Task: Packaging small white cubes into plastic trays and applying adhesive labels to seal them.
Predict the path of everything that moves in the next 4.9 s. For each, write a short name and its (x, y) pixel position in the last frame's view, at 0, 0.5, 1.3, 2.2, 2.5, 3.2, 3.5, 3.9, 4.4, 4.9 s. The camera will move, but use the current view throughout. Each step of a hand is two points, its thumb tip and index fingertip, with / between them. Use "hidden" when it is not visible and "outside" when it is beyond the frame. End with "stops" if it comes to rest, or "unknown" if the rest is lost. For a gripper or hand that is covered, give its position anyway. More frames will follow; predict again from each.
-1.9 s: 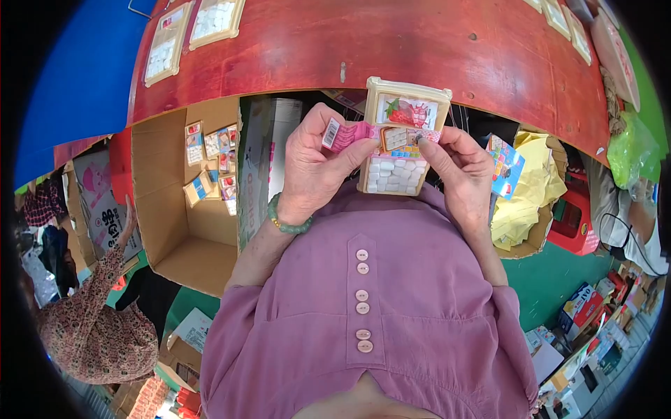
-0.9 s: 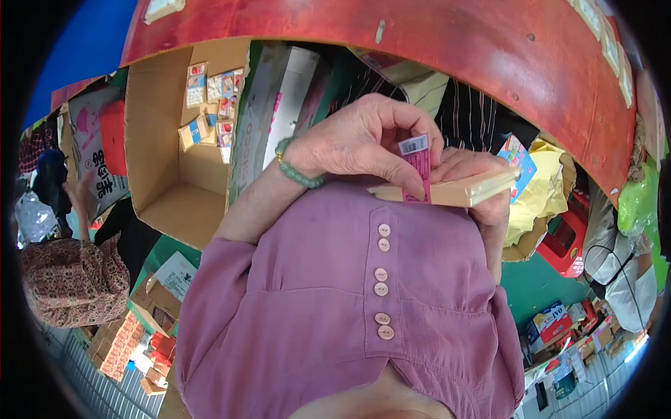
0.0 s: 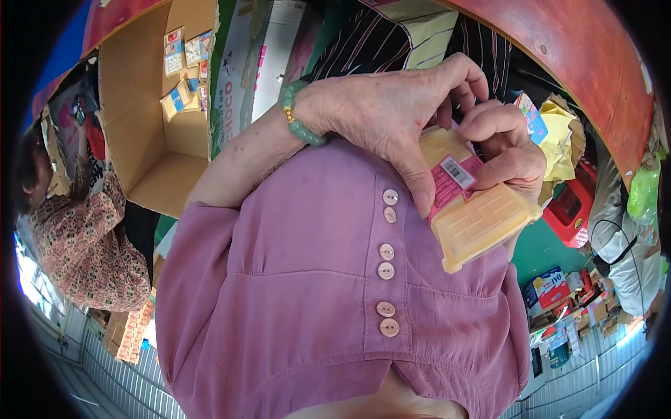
beige plastic tray of white cubes: (470, 201) (480, 214) (328, 60) hidden hidden (251, 242) stops
pink adhesive label strip: (449, 182) (460, 204) (339, 68) hidden hidden (252, 242) stops
beige plastic tray of white cubes: hidden hidden hidden hidden hidden (412, 41) (505, 72) (554, 170) (489, 236) (479, 225)
left hand: (422, 212)/(480, 101) (436, 225)/(517, 89) (271, 126)/(275, 99) unknown
right hand: (469, 207)/(475, 183) (485, 239)/(488, 218) (379, 156)/(371, 81) unknown

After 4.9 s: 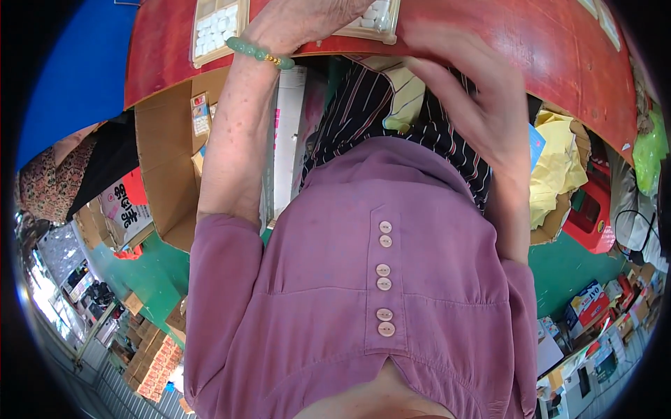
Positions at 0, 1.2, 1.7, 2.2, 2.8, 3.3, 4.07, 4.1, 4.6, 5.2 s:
beige plastic tray of white cubes: (369, 10) outside outside outside outside outside outside outside outside hidden
backing sheet with yellow and pink labels: (398, 89) (356, 73) (329, 73) (334, 69) (330, 61) (328, 53) (324, 40) (324, 39) (320, 35) (318, 32)
pink adhesive label strip: hidden (371, 70) (344, 70) (347, 66) (347, 58) (344, 49) (340, 35) (340, 35) (336, 31) (333, 27)
left hand: outside (345, 89)/(355, 87) (314, 96)/(325, 95) (328, 108)/(338, 108) (331, 103)/(340, 100) (334, 90)/(341, 89) (329, 79)/(334, 78) (328, 78)/(334, 77) (321, 79)/(330, 81) (322, 72)/(326, 76)
right hand: (423, 64)/(417, 41) (406, 113)/(402, 99) (387, 128)/(381, 118) (382, 123)/(381, 116) (359, 103)/(352, 90) (353, 94)/(345, 80) (351, 74)/(346, 66) (351, 74)/(345, 65) (339, 70)/(333, 61) (339, 64)/(332, 56)

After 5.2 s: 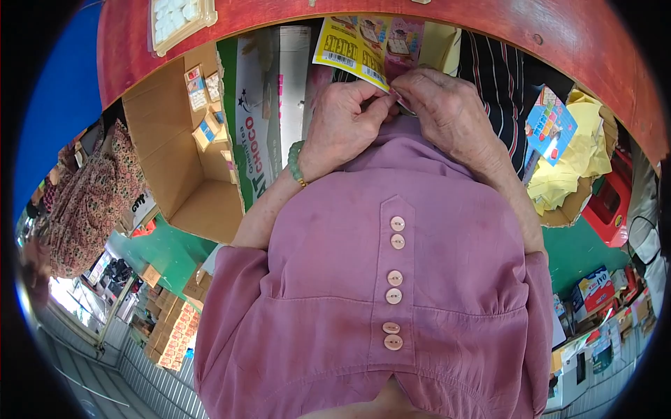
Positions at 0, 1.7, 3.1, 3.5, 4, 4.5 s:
backing sheet with yellow and pink labels: (386, 50) (371, 46) (367, 38) stops
pink adhesive label strip: (403, 44) (386, 42) (387, 28) (389, 31) (387, 27) (385, 27)
left hand: (388, 101)/(391, 102) (366, 90)/(375, 93) (366, 83)/(377, 88) (369, 81)/(377, 88) (370, 74)/(380, 83) (367, 77)/(378, 82)
right hand: (409, 95)/(402, 84) (402, 97)/(397, 81) (383, 82)/(370, 70) (384, 77)/(378, 70) (384, 66)/(379, 62) (379, 78)/(376, 71)

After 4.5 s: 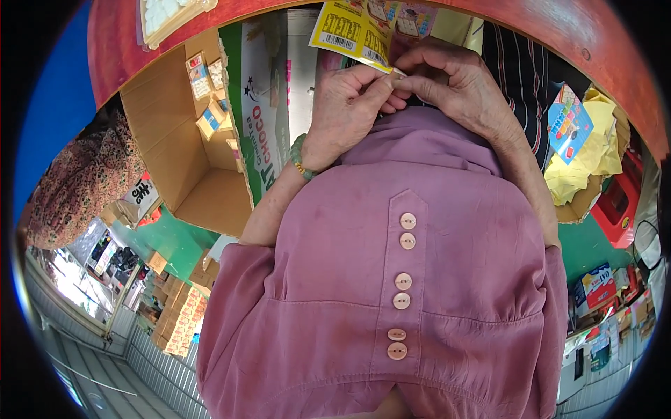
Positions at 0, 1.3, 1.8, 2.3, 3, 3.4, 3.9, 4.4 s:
backing sheet with yellow and pink labels: (396, 29) (395, 46) (407, 34) stops
pink adhesive label strip: (413, 23) (558, 108) (359, 92) (321, 167) (336, 123) outside hidden hidden
left hand: (392, 77)/(402, 82) (348, 66)/(355, 74) (394, 164)/(413, 115) (325, 197)/(312, 178) (226, 154)/(217, 138) outside unknown
right hand: (404, 79)/(401, 71) (610, 168)/(607, 162) (443, 122)/(453, 123) (335, 174)/(369, 177) (460, 107)/(458, 105) outside/(579, 5) unknown

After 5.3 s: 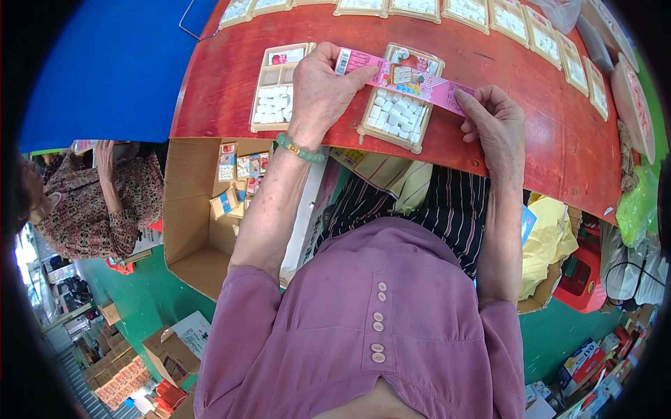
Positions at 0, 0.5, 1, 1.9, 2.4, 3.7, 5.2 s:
beige plastic tray of white cubes: (402, 96) (402, 96) (402, 96) (402, 96) (416, 102) (413, 97) (420, 151)
pink adhesive label strip: (405, 80) (407, 84) (409, 86) (420, 87) (419, 87) (422, 88) (400, 162)
left hand: (374, 67)/(358, 63) (379, 73)/(360, 69) (381, 77)/(361, 73) (397, 87)/(368, 75) (395, 84)/(368, 71) (401, 86)/(373, 70) (385, 165)/(359, 146)
right hand: (460, 91)/(466, 103) (456, 97)/(465, 110) (455, 101)/(466, 112) (463, 117)/(486, 102) (430, 124)/(485, 90) (453, 91)/(477, 72) (436, 167)/(453, 155)

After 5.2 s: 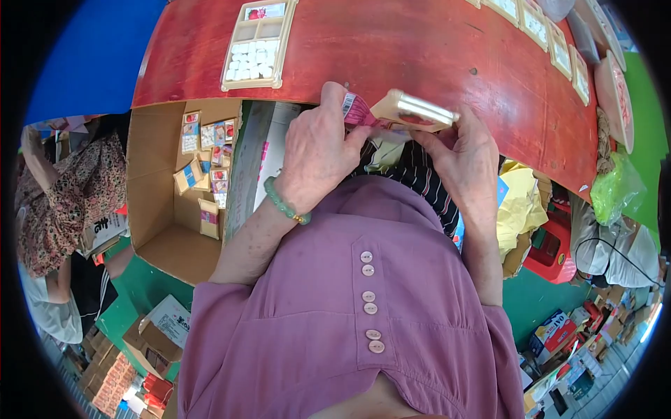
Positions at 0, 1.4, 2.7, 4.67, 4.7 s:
beige plastic tray of white cubes: (411, 115) (414, 151) (421, 141) (449, 198) (449, 202)
pink adhesive label strip: (386, 126) (410, 149) (427, 146) (418, 196) (418, 199)
left hand: (369, 128)/(342, 107) (385, 147)/(374, 121) (400, 128)/(383, 108) (427, 182)/(430, 176) (427, 190)/(431, 181)
right hand: (424, 132)/(441, 121) (440, 171)/(433, 142) (510, 180)/(516, 167) (474, 207)/(450, 184) (481, 211)/(452, 189)

